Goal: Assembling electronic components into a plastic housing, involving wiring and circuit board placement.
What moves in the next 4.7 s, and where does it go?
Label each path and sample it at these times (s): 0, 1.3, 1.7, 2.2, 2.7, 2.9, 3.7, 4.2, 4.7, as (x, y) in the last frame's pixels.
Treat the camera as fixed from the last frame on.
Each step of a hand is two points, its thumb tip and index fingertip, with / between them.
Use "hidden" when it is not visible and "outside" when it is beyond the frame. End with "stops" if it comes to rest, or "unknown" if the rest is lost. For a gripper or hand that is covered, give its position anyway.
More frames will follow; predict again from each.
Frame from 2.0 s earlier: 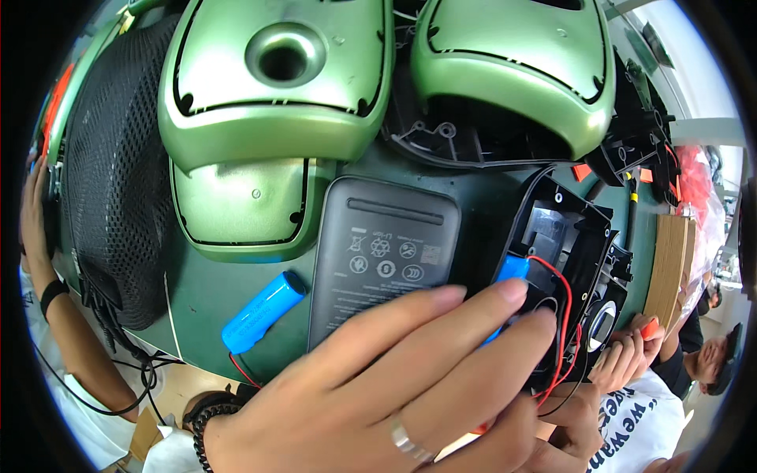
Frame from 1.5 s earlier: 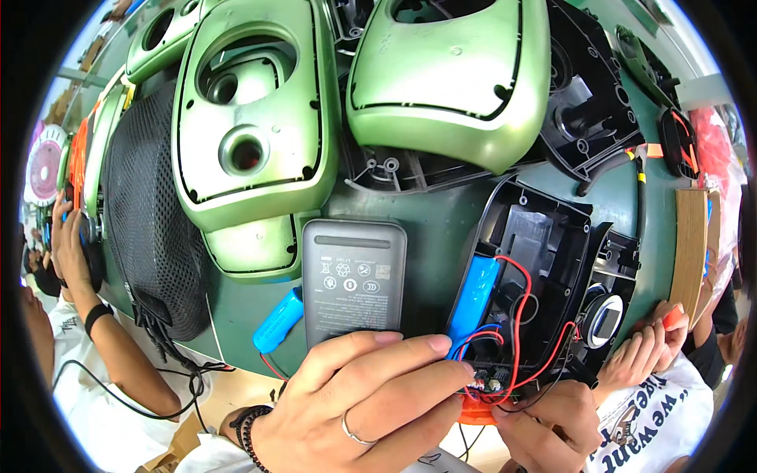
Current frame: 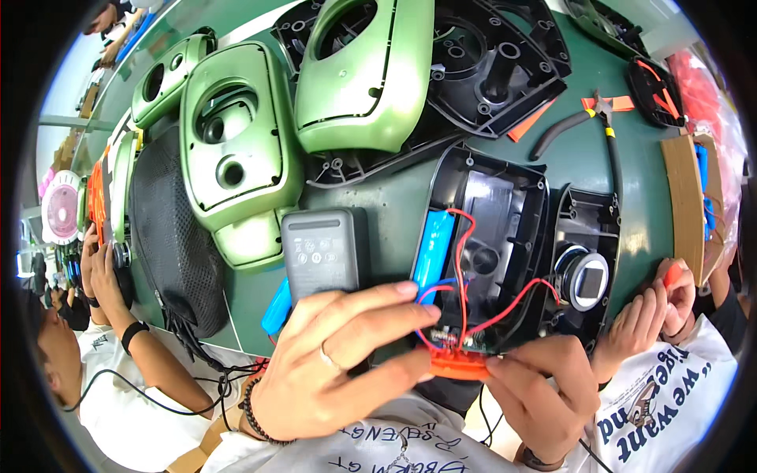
orange oval button panel: (459, 365) (466, 325) (463, 331) (462, 331) (461, 330) (461, 334) (472, 374) (473, 366) (466, 372)
black housing half with blue battery and circuit board: (483, 254) (487, 233) (488, 235) (492, 234) (495, 235) (492, 243) (490, 253) stops
left hand: (417, 378)/(422, 358) (437, 329)/(451, 298) (433, 328)/(451, 304) (432, 328)/(448, 301) (428, 327)/(449, 300) (429, 336)/(451, 312) (433, 380)/(429, 350) (428, 374)/(439, 339) (425, 354)/(445, 327)
right hand: (486, 379)/(498, 360) (484, 338)/(503, 308) (486, 341)/(499, 314) (481, 342)/(499, 312) (483, 344)/(497, 313) (488, 344)/(501, 313) (495, 372)/(505, 342) (464, 390)/(475, 367) (466, 393)/(470, 367)

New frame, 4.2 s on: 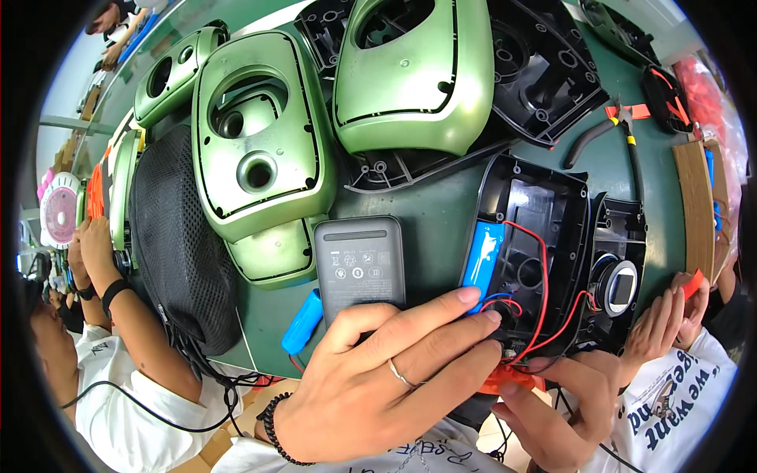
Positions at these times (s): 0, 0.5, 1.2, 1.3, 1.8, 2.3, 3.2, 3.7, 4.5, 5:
orange oval button panel: (511, 378) (503, 384) (513, 383) (515, 382) (523, 381) (428, 383) (425, 370) (436, 423) (559, 361) (521, 360)
black housing half with blue battery and circuit board: (529, 263) (531, 262) (531, 261) (532, 260) (533, 260) (529, 272) (529, 272) (529, 272) (529, 282) (537, 265)
left hand: (465, 389)/(478, 353) (465, 370)/(485, 342) (472, 368)/(484, 355) (473, 364)/(486, 350) (466, 374)/(475, 360) (413, 454)/(409, 436) (392, 373)/(366, 339) (409, 441)/(416, 421) (448, 341)/(522, 251) (454, 340)/(531, 213)
right hand: (500, 402)/(517, 379) (501, 405)/(510, 379) (491, 391)/(493, 373) (491, 390)/(493, 373) (505, 391)/(522, 378) (474, 407)/(515, 389) (424, 380)/(433, 368) (447, 426)/(451, 431) (581, 370)/(594, 373) (546, 375)/(555, 374)

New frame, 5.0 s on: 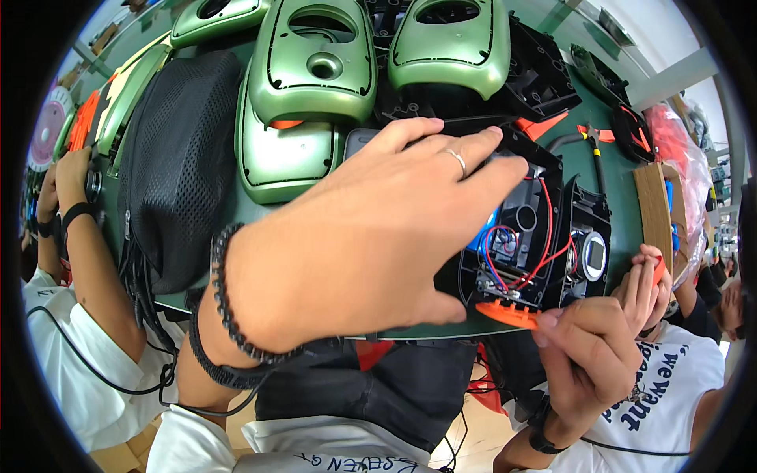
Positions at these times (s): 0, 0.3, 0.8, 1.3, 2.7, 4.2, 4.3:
orange oval button panel: (510, 315) (598, 310) (588, 299) (621, 265) (577, 217) (614, 355) (618, 349)
black housing half with blue battery and circuit board: (520, 225) (513, 229) (507, 225) (520, 193) (540, 197) (642, 289) (642, 289)
black housing half with speaker: (588, 246) (588, 246) (588, 246) (573, 274) (503, 289) (510, 279) (510, 279)
left hand: (444, 293)/(525, 159) (453, 305)/(522, 164) (468, 205)/(489, 155) (533, 203)/(493, 139) (460, 319)/(453, 327) (606, 421)/(614, 332) (623, 408)/(624, 321)
right hand: (533, 334)/(547, 319) (615, 322)/(621, 303) (604, 314)/(598, 310) (618, 296)/(610, 291) (597, 206)/(591, 208) (597, 368)/(625, 365) (571, 367)/(615, 369)

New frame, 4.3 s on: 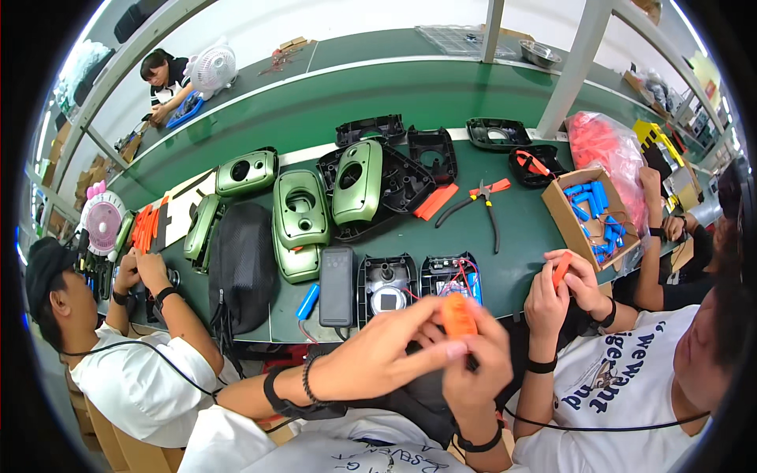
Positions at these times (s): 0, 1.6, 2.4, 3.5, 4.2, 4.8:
orange oval button panel: (459, 319) (460, 249) stops
black housing half with blue battery and circuit board: (451, 281) (450, 313) (452, 297) stops
left hand: (458, 349)/(460, 303) (431, 259)/(447, 247) (434, 257)/(450, 249) (437, 254)/(453, 249) (441, 253)/(459, 244) (431, 258)/(458, 247)
right hand: (443, 337)/(464, 332) (409, 386)/(480, 334) (417, 364)/(478, 318) (416, 372)/(473, 330) stops

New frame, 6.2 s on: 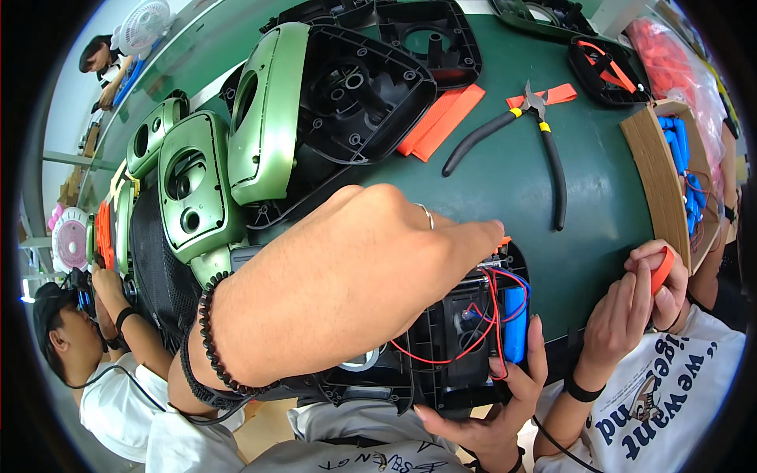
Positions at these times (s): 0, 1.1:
left hand: (430, 260)/(472, 231) (477, 262)/(478, 238)

